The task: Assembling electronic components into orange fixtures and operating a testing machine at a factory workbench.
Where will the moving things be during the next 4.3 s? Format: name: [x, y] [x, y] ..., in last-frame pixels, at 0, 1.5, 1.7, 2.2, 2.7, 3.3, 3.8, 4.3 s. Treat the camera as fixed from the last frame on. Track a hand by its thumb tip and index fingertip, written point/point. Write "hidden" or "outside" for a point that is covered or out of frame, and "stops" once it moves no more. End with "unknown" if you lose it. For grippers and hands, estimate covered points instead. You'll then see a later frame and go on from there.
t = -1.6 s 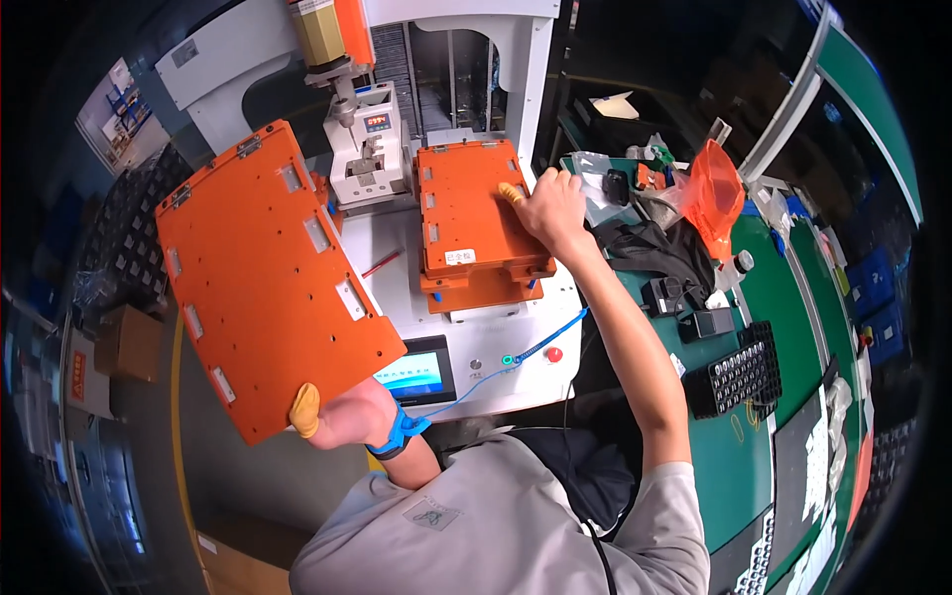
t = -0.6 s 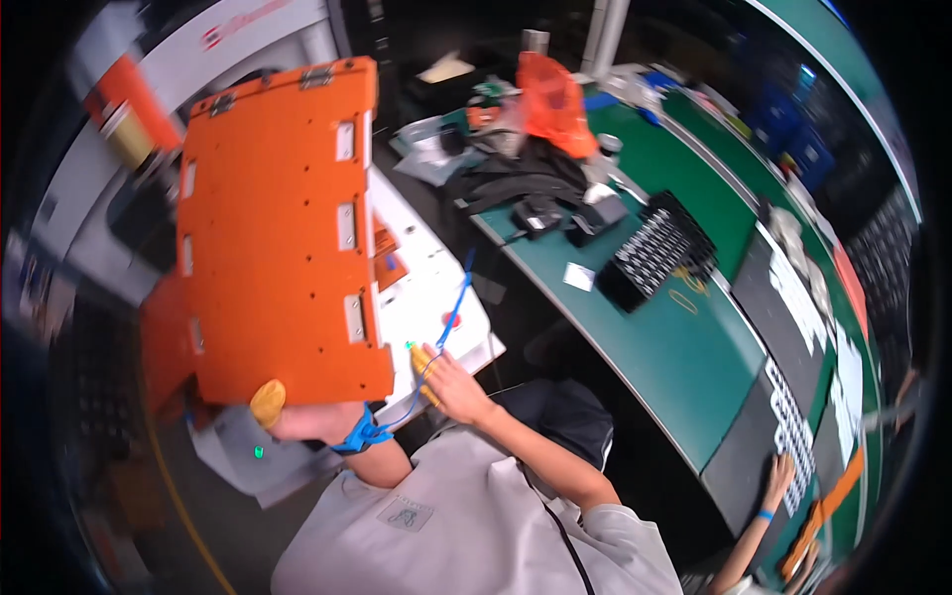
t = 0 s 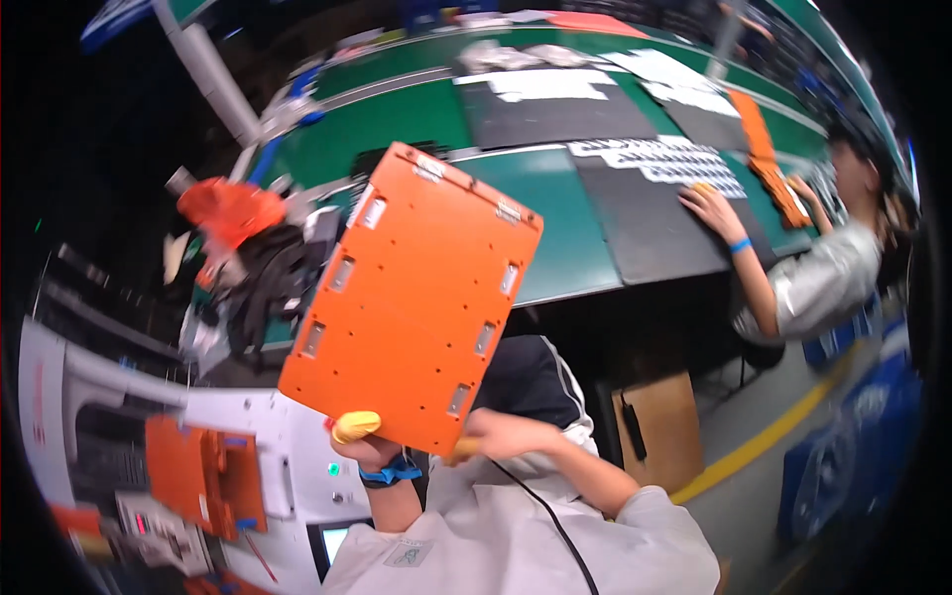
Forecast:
orange hinged fixture: [416, 297] [665, 432] [662, 430] [643, 402] stops
left hand: [320, 426]/[343, 377] [541, 352]/[550, 349] [525, 352]/[534, 346] [324, 457]/[326, 435] outside outside outside outside
right hand: [452, 442]/[447, 452] [664, 441]/[661, 432] [660, 429]/[657, 423] [547, 347]/[538, 358] [457, 386]/[467, 385] [434, 413]/[457, 414] [426, 424]/[450, 425] [419, 405]/[440, 418]

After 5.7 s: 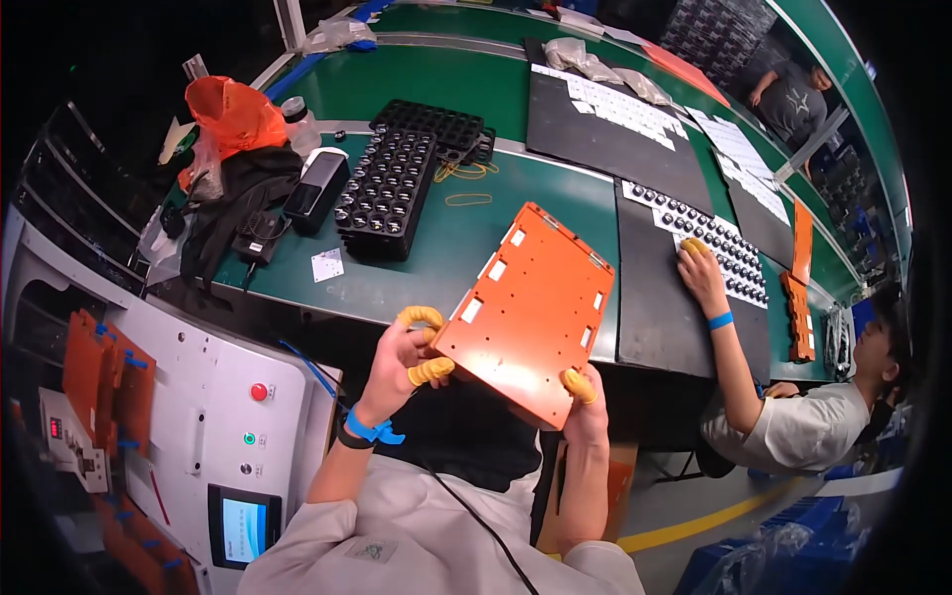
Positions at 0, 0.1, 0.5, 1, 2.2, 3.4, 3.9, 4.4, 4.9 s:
orange hinged fixture: [528, 312] [531, 303] [551, 257] [551, 254] [552, 265] stops
white circuit board with black lens: hidden hidden hidden hidden [593, 237] [661, 261] [635, 293] [634, 291] [654, 223]
white circuit board with black lens: hidden hidden hidden hidden [592, 275] hidden [653, 309] [651, 311] [659, 323]
left hand: [447, 361]/[443, 325] [458, 352]/[450, 324] [497, 323]/[478, 299] [497, 327]/[476, 296] [501, 342]/[480, 309] unknown
right hand: [568, 368]/[556, 356] [578, 350]/[562, 343] [596, 305]/[627, 284] [556, 327]/[564, 276] [608, 239]/[616, 248] [660, 272]/[667, 274] [635, 313]/[649, 319] [632, 298]/[649, 293] [663, 229]/[662, 214]

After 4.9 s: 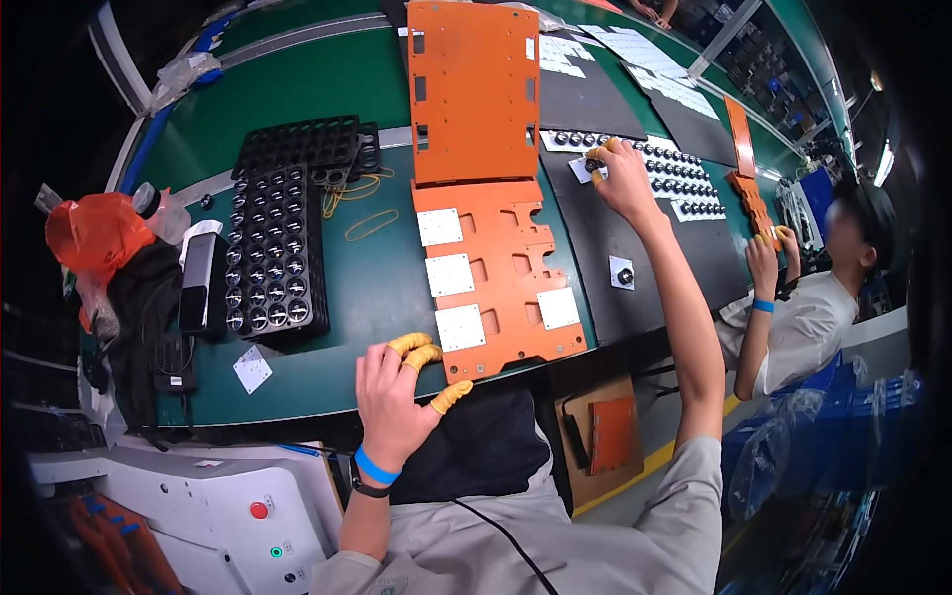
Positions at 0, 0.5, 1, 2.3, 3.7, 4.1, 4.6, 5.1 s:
white circuit board with black lens: [588, 168] [587, 160] [612, 183] [612, 183] hidden hidden hidden hidden
white circuit board with black lens: [622, 274] [622, 274] [620, 268] [604, 184] hidden hidden hidden hidden
white circuit board with black lens: [558, 308] [558, 308] [558, 308] [558, 308] [610, 276] [607, 285] [594, 226] [585, 180]
right hand: [599, 171]/[593, 155] [595, 165]/[597, 148] [624, 270]/[643, 272] [595, 198]/[606, 193] [616, 289]/[622, 276] [613, 300]/[628, 283] [605, 228]/[609, 211] [589, 180]/[595, 168]

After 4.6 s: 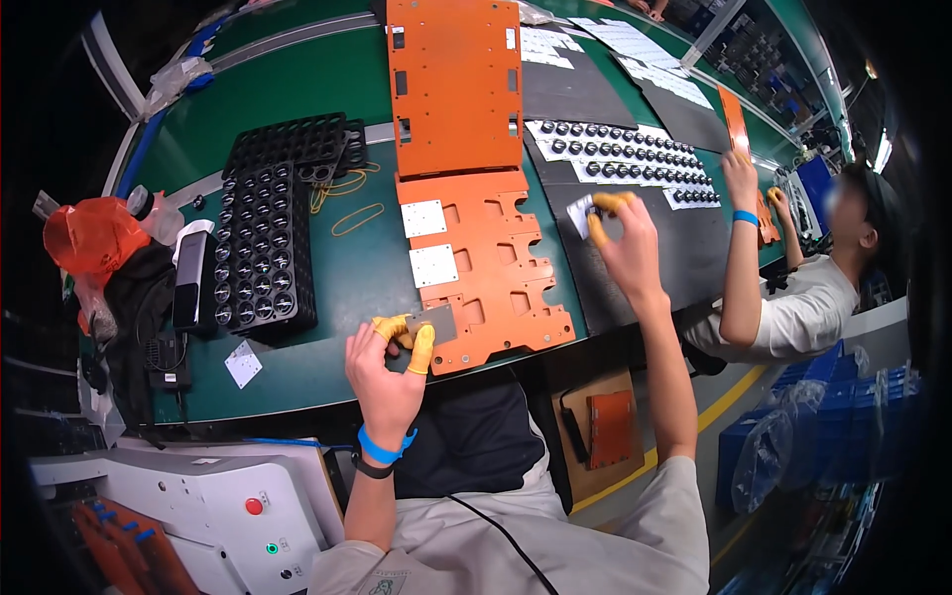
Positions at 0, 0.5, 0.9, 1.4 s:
white circuit board with black lens: [583, 216] [574, 171] [577, 169] [569, 170]
left hand: [430, 331]/[407, 328] [432, 333]/[409, 330] [433, 333]/[409, 329] [400, 322]/[432, 299]
right hand: [595, 218]/[599, 201] [579, 171]/[585, 158] [578, 169]/[587, 157] [440, 328]/[428, 290]

